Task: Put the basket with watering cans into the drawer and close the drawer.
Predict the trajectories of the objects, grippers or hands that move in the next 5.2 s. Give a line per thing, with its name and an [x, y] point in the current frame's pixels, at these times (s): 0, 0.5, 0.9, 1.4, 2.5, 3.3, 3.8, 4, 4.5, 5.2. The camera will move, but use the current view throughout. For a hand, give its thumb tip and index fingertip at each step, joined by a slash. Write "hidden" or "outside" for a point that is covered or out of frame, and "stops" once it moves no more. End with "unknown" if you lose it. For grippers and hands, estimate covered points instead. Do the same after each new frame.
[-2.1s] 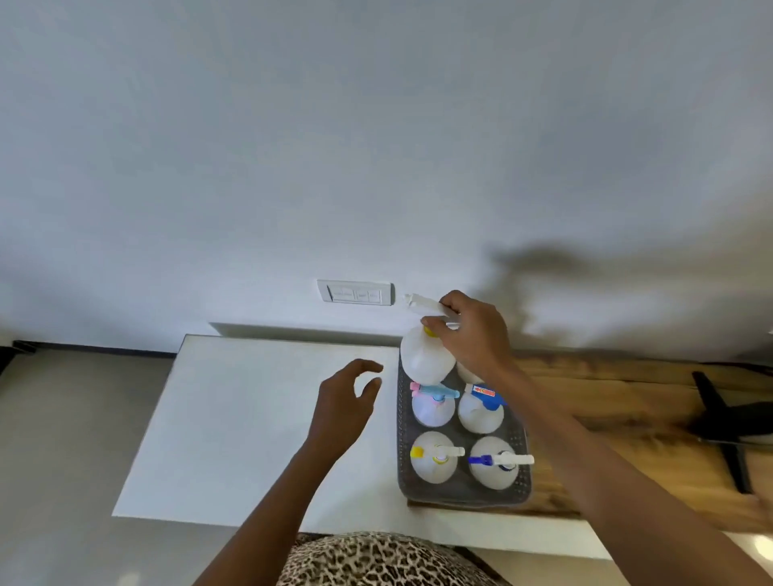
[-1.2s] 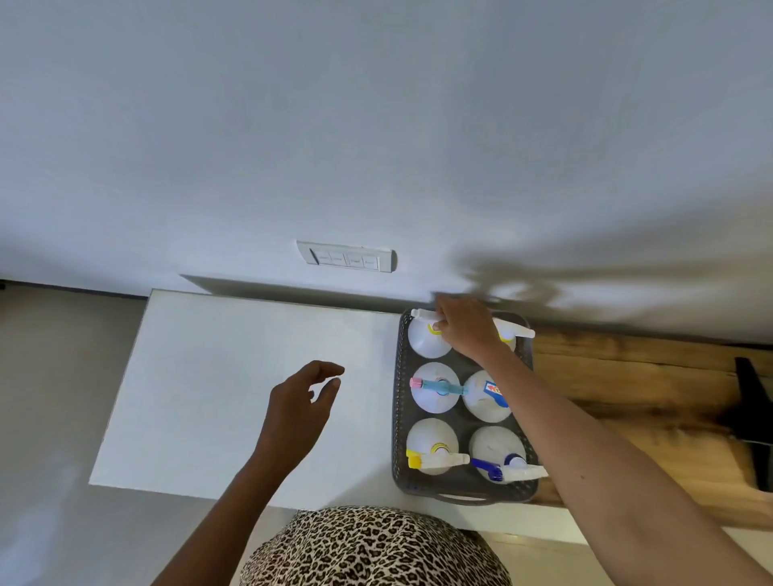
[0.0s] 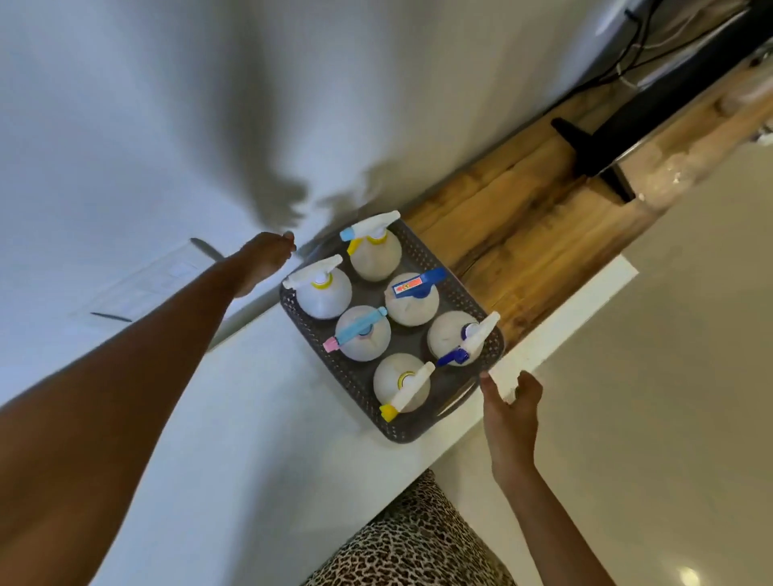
white spray bottle with white nozzle and yellow collar: [322, 288] [320, 288] [309, 302] [223, 430] outside stops
gray perforated plastic basket: [390, 326] [385, 325] [381, 327] [324, 382] [222, 497] [231, 463] stops
white drawer: hidden hidden hidden hidden hidden hidden [309, 547] [309, 547] [282, 515] [288, 527]
left hand: [295, 238]/[302, 252] [329, 248]/[330, 248] [306, 256]/[308, 253] [178, 399]/[192, 385] outside outside outside outside outside/[265, 555] outside/[279, 565]
right hand: [481, 372]/[517, 365] [453, 378]/[469, 366] [461, 367]/[475, 354] [423, 379]/[428, 355] [280, 459]/[267, 441] [319, 496]/[320, 481] outside [345, 558]/[329, 565] [342, 509]/[315, 514] [344, 529]/[319, 522]

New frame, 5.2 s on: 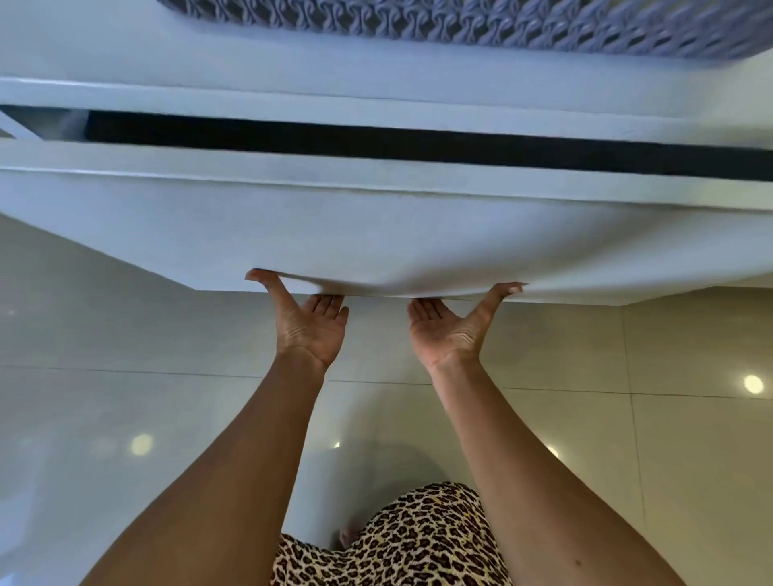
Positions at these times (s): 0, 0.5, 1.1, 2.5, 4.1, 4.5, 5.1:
gray perforated plastic basket: [465, 24] [465, 24] [465, 24] [465, 24] outside outside [484, 273]
white drawer: [405, 230] [420, 243] [451, 254] [454, 429] [432, 465] stops
left hand: [256, 266]/[331, 295] [257, 311]/[318, 330] [398, 331]/[316, 178] outside unknown
right hand: [516, 278]/[426, 286] [527, 335]/[439, 345] [472, 339]/[559, 209] outside outside outside outside

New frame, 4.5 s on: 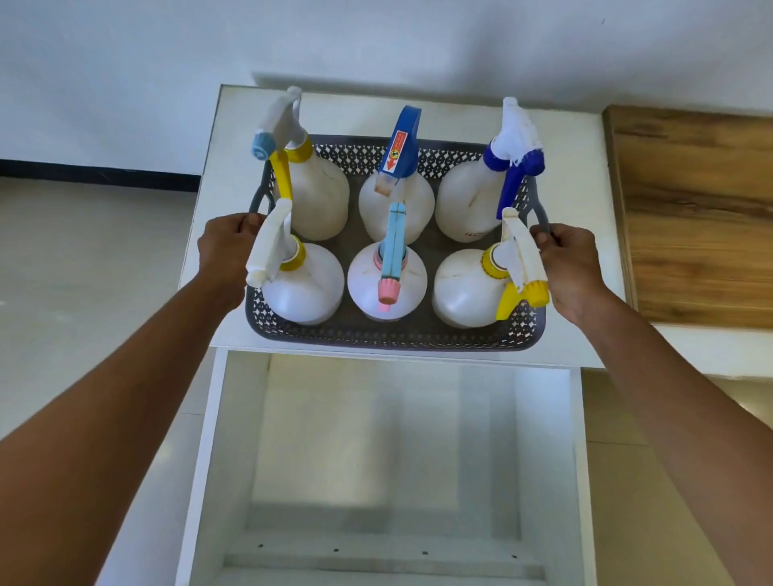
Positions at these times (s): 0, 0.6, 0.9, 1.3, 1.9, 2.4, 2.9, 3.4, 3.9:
white spray bottle with white nozzle and yellow collar: [298, 274] [269, 510] outside [310, 533] [330, 488] stops
gray perforated plastic basket: [397, 245] [388, 426] [392, 510] [392, 480] [396, 444] [394, 443] [395, 481] stops
white drawer: [389, 477] [389, 477] [389, 477] [389, 477] [389, 477] [389, 477] [389, 477] [392, 461] [394, 440]
left hand: [254, 220]/[257, 231] [205, 435]/[225, 437] [225, 502]/[246, 503] [273, 470]/[282, 478] [295, 444]/[305, 443] [294, 446]/[305, 443] [286, 543]/[294, 519] outside outside
right hand: [538, 236]/[522, 248] [556, 425]/[535, 438] [543, 513]/[526, 518] [512, 481]/[498, 478] [490, 457]/[485, 449] [493, 452]/[483, 444] [506, 533]/[501, 508] outside outside

